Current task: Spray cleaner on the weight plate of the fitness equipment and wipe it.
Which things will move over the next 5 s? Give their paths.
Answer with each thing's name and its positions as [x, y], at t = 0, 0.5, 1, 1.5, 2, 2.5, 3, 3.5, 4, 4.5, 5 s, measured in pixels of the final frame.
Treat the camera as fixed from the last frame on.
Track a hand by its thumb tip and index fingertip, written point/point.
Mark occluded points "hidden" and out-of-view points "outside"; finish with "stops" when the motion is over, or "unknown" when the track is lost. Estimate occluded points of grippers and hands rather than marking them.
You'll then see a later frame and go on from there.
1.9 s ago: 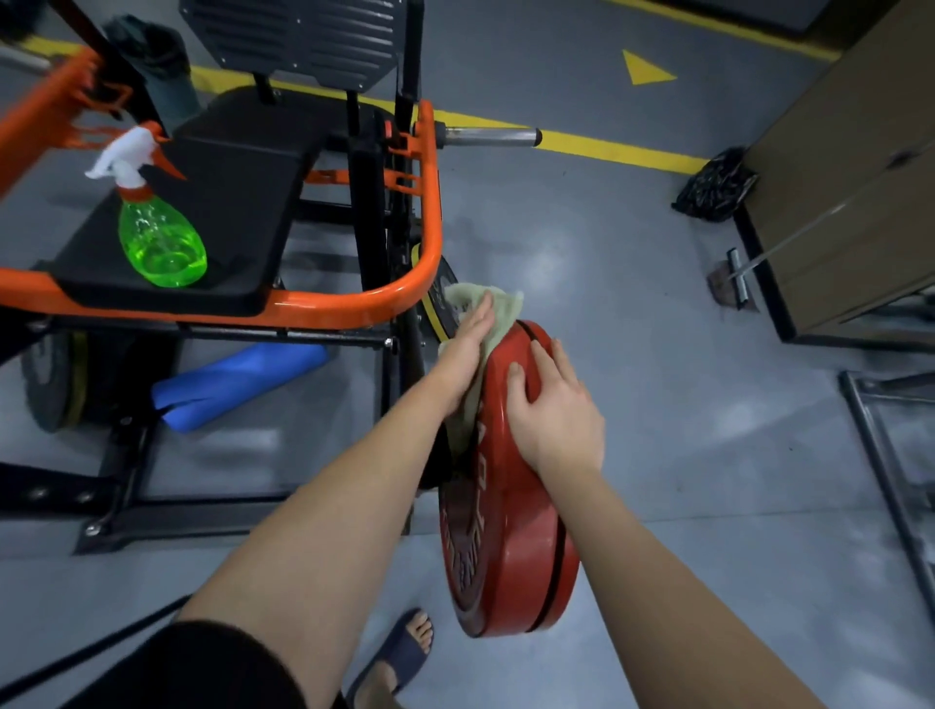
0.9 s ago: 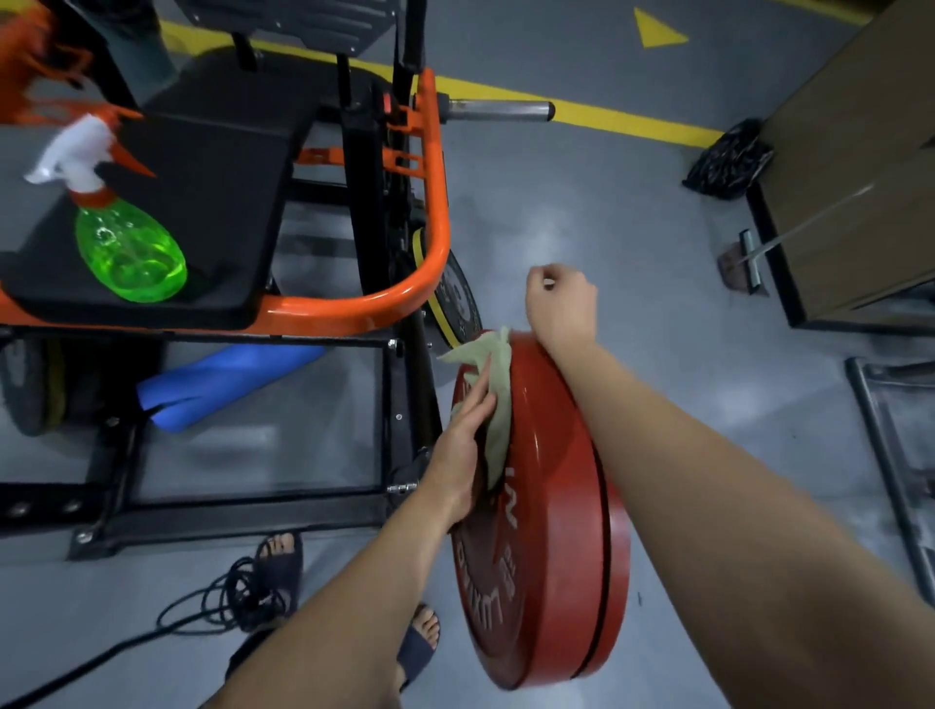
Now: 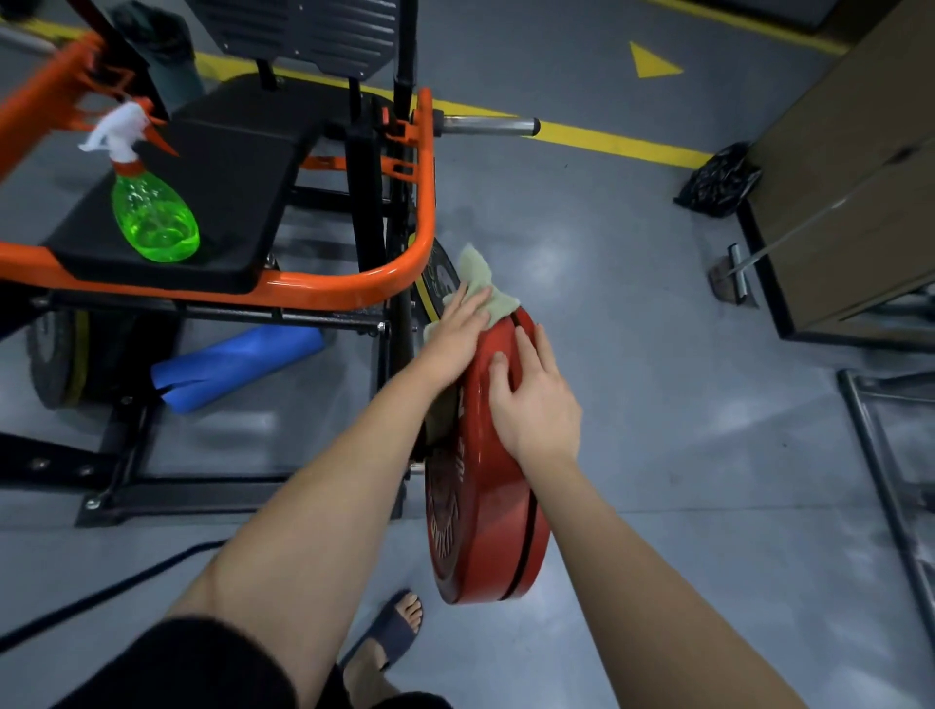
pale green cloth: [479, 292] [468, 354] [440, 375] [429, 364] [444, 365] [456, 321] [448, 374] [445, 374] [448, 361] [453, 326] [453, 377]
left hand: [483, 308]/[491, 285] [477, 391]/[484, 351] [455, 324]/[455, 325] [404, 305]/[425, 333] [428, 316]/[438, 330] [463, 347]/[471, 323] [448, 377]/[448, 349] [441, 382]/[445, 357] [460, 387]/[455, 365] [481, 352]/[475, 327] [466, 421]/[466, 389]
right hand: [501, 355]/[520, 325] [508, 353]/[519, 322] [506, 348]/[519, 318] [492, 298]/[499, 295] [505, 360]/[527, 332] [511, 360]/[532, 330] [507, 345]/[529, 318] [519, 257]/[523, 256] [502, 358]/[517, 326] [502, 361]/[519, 328] [496, 317]/[515, 293]

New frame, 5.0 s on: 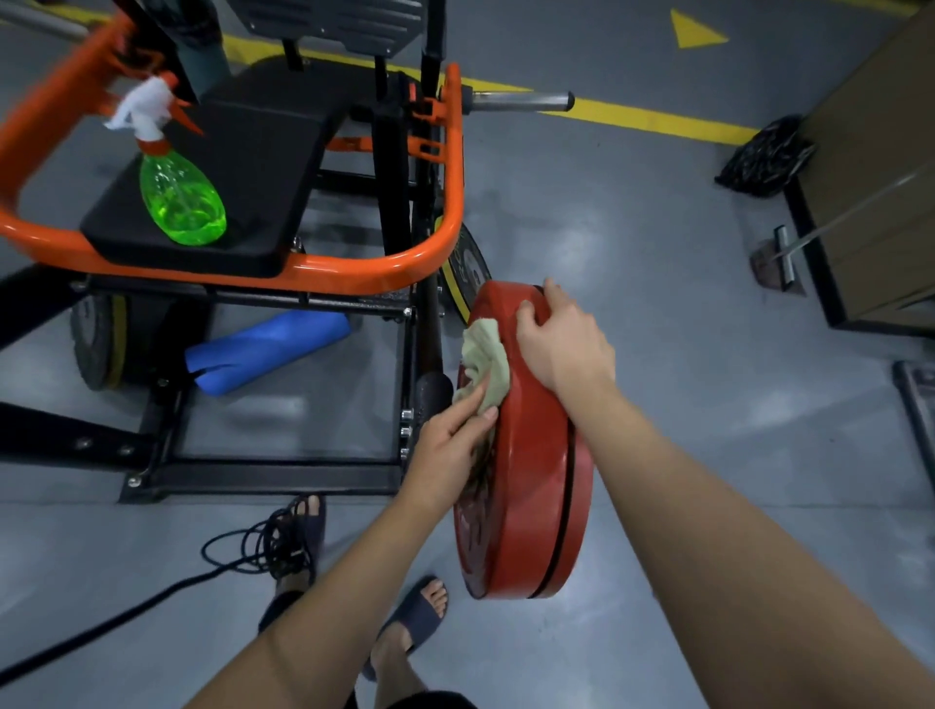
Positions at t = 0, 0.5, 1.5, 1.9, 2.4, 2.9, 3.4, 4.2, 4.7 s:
green spray bottle: [175, 181] [175, 181] [170, 184] [193, 223] [596, 316] [685, 582] [659, 629] [725, 345] [603, 205]
pale green cloth: [485, 365] [430, 399] outside outside [440, 209] [535, 363] [525, 361] [603, 403] [616, 328]
red weight plate: [516, 443] [516, 468] stops
left hand: [499, 412]/[498, 377] [424, 322]/[435, 335] outside outside [395, 68]/[430, 124] [583, 429]/[540, 348] [576, 414]/[533, 335] [708, 362]/[724, 348] [652, 232]/[654, 213]
right hand: [531, 302]/[551, 276] [467, 300]/[463, 270] [110, 135]/[220, 113] [156, 169]/[174, 145] [616, 236]/[606, 179] [663, 488]/[667, 521] [645, 568]/[643, 581] [802, 233]/[774, 213] [625, 297]/[636, 274]

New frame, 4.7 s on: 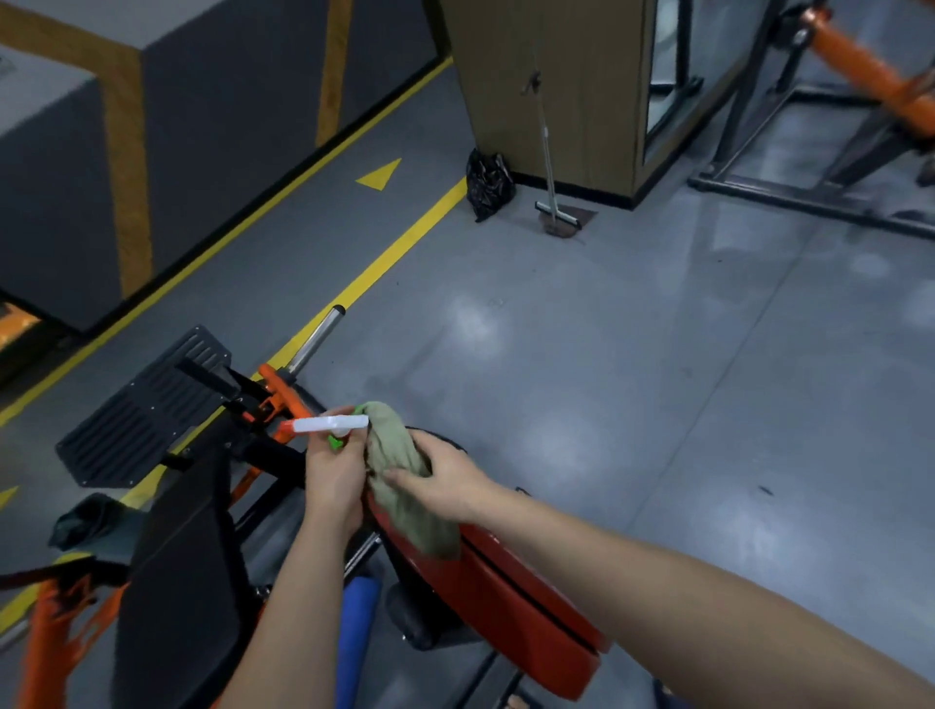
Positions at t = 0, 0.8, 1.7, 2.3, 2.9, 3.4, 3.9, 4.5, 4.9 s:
green spray bottle: [336, 436] [360, 491] [367, 486] [361, 486] [357, 491] [353, 488] [357, 484] stops
pale green cloth: [405, 482] [524, 551] [481, 517] [439, 479] [488, 477] [455, 461] [521, 543] [544, 569] [482, 500]
left hand: [367, 423]/[361, 411] [416, 485]/[403, 476] [418, 485]/[401, 466] [413, 496]/[396, 471] [403, 502]/[388, 472] [390, 496]/[385, 475] [395, 494]/[381, 470] stops
right hand: [379, 477]/[391, 440] [505, 502]/[503, 544] [466, 495]/[449, 481] [433, 467]/[415, 454] [441, 505]/[448, 475] [404, 457]/[439, 427] [515, 536]/[514, 557] [533, 552]/[537, 571] [457, 502]/[472, 497]

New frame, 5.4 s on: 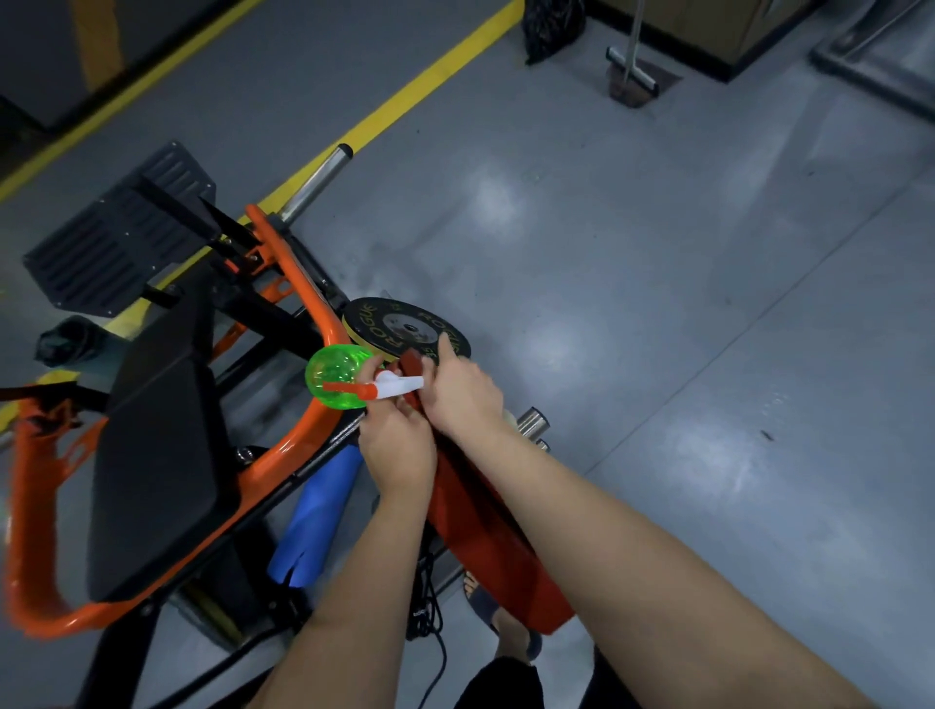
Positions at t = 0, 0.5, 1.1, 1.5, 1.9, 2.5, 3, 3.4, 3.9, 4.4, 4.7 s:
green spray bottle: [352, 380] [347, 381] [344, 405] [341, 397] [343, 377] [339, 382] [338, 389] [345, 394] [340, 389] [335, 379] [328, 381]
pale green cloth: [505, 438] [508, 443] [536, 497] [510, 438] [492, 436] [420, 340] [500, 443] [527, 472] [487, 417] [447, 372] [457, 387]
left hand: [394, 397]/[380, 361] [389, 392]/[375, 361] [395, 410]/[372, 375] [393, 403]/[375, 375] [389, 389]/[377, 383] [379, 384]/[363, 362] [386, 397]/[375, 388] [392, 403]/[380, 386] [381, 393]/[364, 367] [378, 385]/[360, 357] [372, 387]/[346, 356]
right hand: [429, 354]/[447, 340] [515, 456]/[503, 465] [528, 483]/[531, 501] [477, 441]/[491, 446] [460, 447]/[490, 435] [412, 356]/[411, 351] [511, 448]/[504, 470] [542, 484]/[525, 479] [477, 448]/[473, 426] [437, 392]/[432, 377] [418, 364]/[408, 360]

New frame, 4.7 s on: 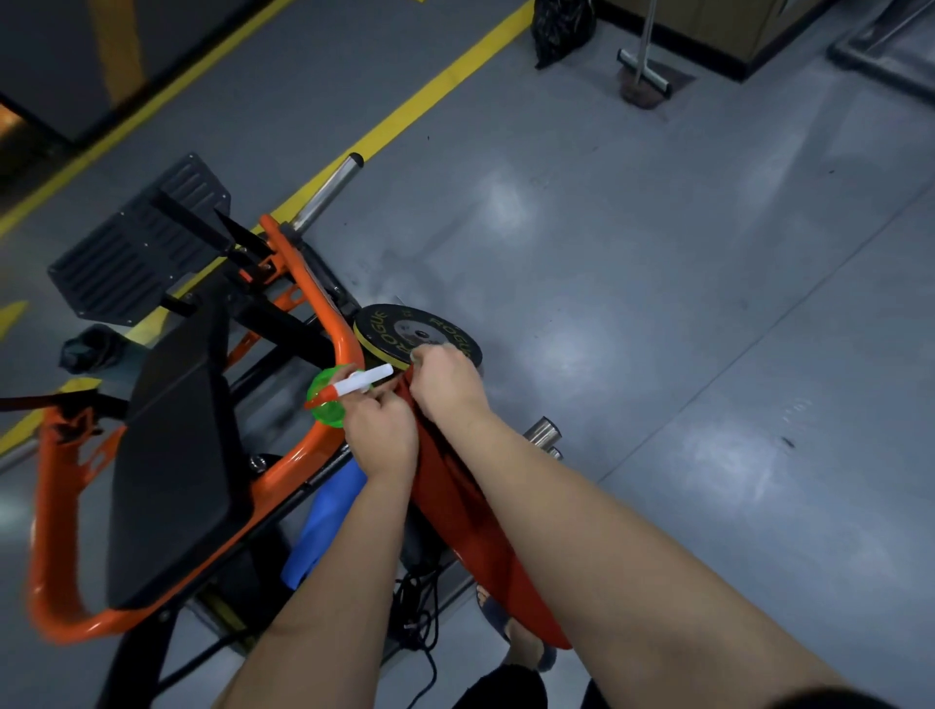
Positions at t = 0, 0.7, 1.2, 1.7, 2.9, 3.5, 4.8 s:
green spray bottle: [337, 393] [349, 402] [357, 420] [353, 406] [366, 429] [313, 533] outside
pale green cloth: [466, 399] [490, 435] [593, 510] [509, 438] hidden [485, 500] outside
left hand: [381, 399]/[355, 368] [397, 413]/[384, 389] [410, 433]/[404, 423] [399, 413]/[386, 387] [425, 445]/[415, 428] [358, 526]/[346, 510] outside
right hand: [427, 375]/[417, 371] [498, 451]/[486, 432] [550, 492]/[578, 461] [480, 450]/[480, 425] [543, 489]/[540, 500] [472, 540]/[467, 502] outside

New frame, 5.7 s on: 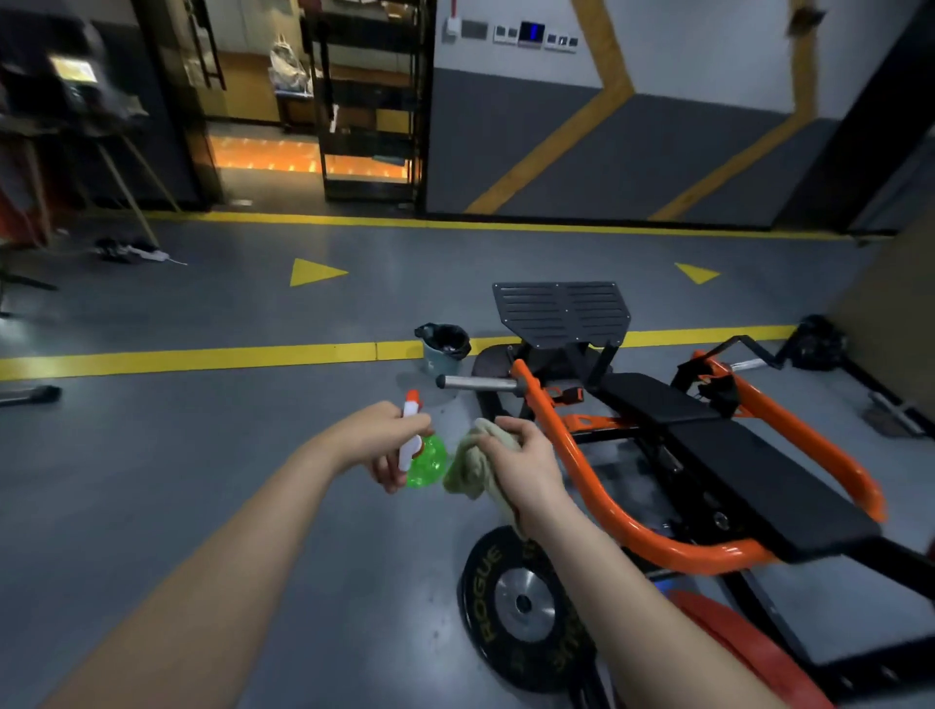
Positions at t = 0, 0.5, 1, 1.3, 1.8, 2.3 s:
green spray bottle: [421, 452] [315, 323] [317, 237] [347, 216] [386, 235] [411, 281]
pale green cloth: [479, 465] [374, 319] [350, 243] [377, 221] [426, 259] hidden
left hand: [425, 432]/[415, 455] [327, 286]/[319, 306] [322, 219]/[318, 232] [350, 205]/[346, 212] [390, 229]/[387, 233] [411, 282]/[412, 283]
right hand: [478, 438]/[492, 422] [370, 294]/[379, 299] [357, 227]/[355, 229] [385, 218]/[383, 219] [437, 248]/[438, 256] [424, 278]/[418, 284]

